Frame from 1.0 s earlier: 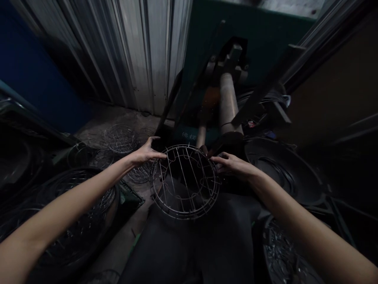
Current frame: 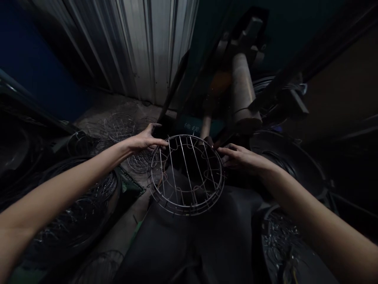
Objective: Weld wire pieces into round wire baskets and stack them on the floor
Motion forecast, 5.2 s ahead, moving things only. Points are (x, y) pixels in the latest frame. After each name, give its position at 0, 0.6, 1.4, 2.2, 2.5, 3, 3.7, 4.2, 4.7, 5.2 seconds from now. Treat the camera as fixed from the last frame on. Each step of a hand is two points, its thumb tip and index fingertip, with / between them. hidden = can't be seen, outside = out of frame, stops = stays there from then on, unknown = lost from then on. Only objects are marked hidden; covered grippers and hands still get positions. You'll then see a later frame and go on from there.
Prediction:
round wire basket with crossbars: (187, 175) (186, 173) (186, 171) (191, 187) (188, 199) (164, 196) (165, 196) (165, 199) (166, 201) (164, 203)
left hand: (170, 144)/(163, 126) (170, 142)/(162, 125) (172, 140)/(162, 124) (165, 181)/(150, 142) (152, 201)/(134, 181) (138, 212)/(118, 206) (139, 216)/(117, 210) (144, 221)/(119, 212) (143, 230)/(112, 218) (136, 190)/(136, 157)
right hand: (215, 148)/(220, 151) (215, 146)/(220, 149) (215, 145)/(220, 148) (263, 197)/(257, 189) (257, 238)/(255, 226) (194, 248)/(196, 239) (182, 222)/(199, 208) (187, 217)/(196, 208) (185, 221)/(186, 213) (186, 220)/(195, 204)

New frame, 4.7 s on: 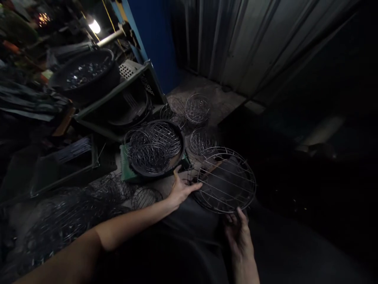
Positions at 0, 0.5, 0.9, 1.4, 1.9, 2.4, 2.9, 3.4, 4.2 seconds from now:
round wire basket with crossbars: (224, 180) (223, 180) (243, 180) (260, 172) (261, 169) (268, 167) (269, 164) (268, 164) (268, 157)
left hand: (203, 185)/(180, 166) (211, 154)/(215, 130) (219, 153)/(211, 130) (227, 149)/(212, 126) (226, 152)/(211, 126) (232, 149)/(214, 123) (238, 142)/(219, 117) (236, 142)/(218, 117) (241, 134)/(222, 111)
right hand: (236, 207)/(237, 203) (237, 207)/(251, 203) (283, 193)/(305, 195) (327, 170)/(355, 165) (333, 169)/(336, 157) (340, 169)/(344, 157) (343, 167)/(345, 159) (347, 166)/(346, 160) (345, 161)/(341, 157)

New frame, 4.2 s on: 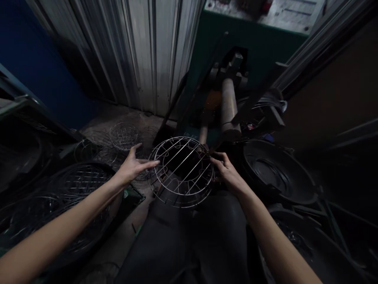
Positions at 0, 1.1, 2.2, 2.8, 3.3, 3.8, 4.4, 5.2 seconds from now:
round wire basket with crossbars: (182, 170) (184, 172) (179, 203) (180, 200) (181, 201) (186, 204) (180, 212) (174, 206)
left hand: (158, 161)/(141, 144) (159, 165)/(142, 145) (156, 183)/(146, 160) (170, 179)/(179, 152) (171, 181)/(181, 151) (173, 185)/(183, 154) (171, 199)/(174, 160) (156, 190)/(155, 150)
right hand: (210, 158)/(211, 154) (218, 160)/(215, 156) (207, 197)/(215, 178) (209, 185)/(209, 175) (208, 175)/(209, 174) unknown

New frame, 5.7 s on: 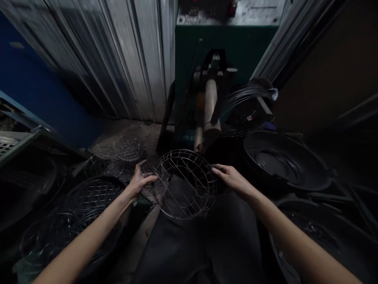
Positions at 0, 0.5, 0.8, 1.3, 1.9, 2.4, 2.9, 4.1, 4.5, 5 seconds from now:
left hand: (157, 176)/(145, 161) (162, 179)/(151, 163) (163, 176)/(153, 157) (167, 162)/(161, 152) (167, 161)/(161, 150) (167, 161)/(160, 150) (167, 161)/(160, 150) (167, 164)/(159, 151) stops
right hand: (210, 168)/(205, 167) (216, 166)/(210, 165) (218, 173)/(213, 171) (217, 166)/(212, 167) (215, 165)/(211, 166) (215, 164)/(212, 165) (214, 164)/(212, 165) (206, 151)/(205, 150) stops

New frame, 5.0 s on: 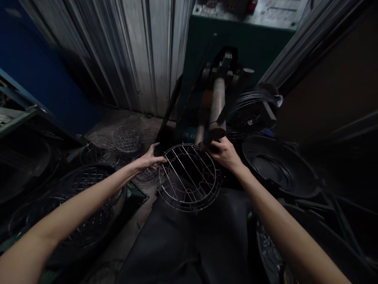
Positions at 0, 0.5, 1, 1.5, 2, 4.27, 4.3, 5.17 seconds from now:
round wire basket with crossbars: (189, 177) (188, 174) (191, 178) (176, 208) (191, 218) hidden hidden hidden
open-centered round wire basket frame: hidden hidden hidden hidden hidden (195, 228) (197, 227) (204, 208)
left hand: (167, 160)/(159, 143) (167, 158)/(158, 141) (169, 164)/(156, 144) (157, 194)/(160, 153) (160, 207)/(169, 159) (183, 216)/(183, 191) (183, 211)/(183, 190) (186, 193)/(183, 183)
right hand: (208, 149)/(206, 147) (217, 152)/(216, 146) (249, 180)/(249, 178) (244, 204)/(239, 198) (225, 207)/(214, 201) unknown

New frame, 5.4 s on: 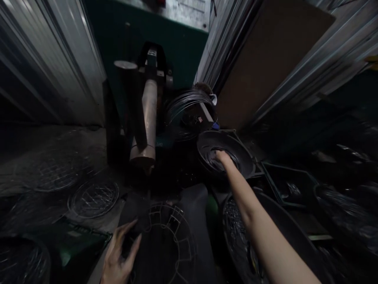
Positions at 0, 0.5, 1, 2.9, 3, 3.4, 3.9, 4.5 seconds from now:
open-centered round wire basket frame: (161, 245) (164, 252) outside (165, 274) outside (158, 281) outside (161, 271)
large wire ring: hidden (223, 150) (204, 262) (164, 272) (156, 281) (158, 275) (173, 281) (162, 263)
left hand: (138, 238)/(135, 223) (141, 235)/(136, 219) (109, 240)/(130, 216) (128, 241)/(132, 234) (123, 242)/(130, 238) (123, 245)/(126, 243) (138, 252)/(142, 252) (117, 247)/(112, 252)
right hand: (213, 152)/(216, 149) (244, 146)/(244, 145) (239, 218)/(236, 209) unknown

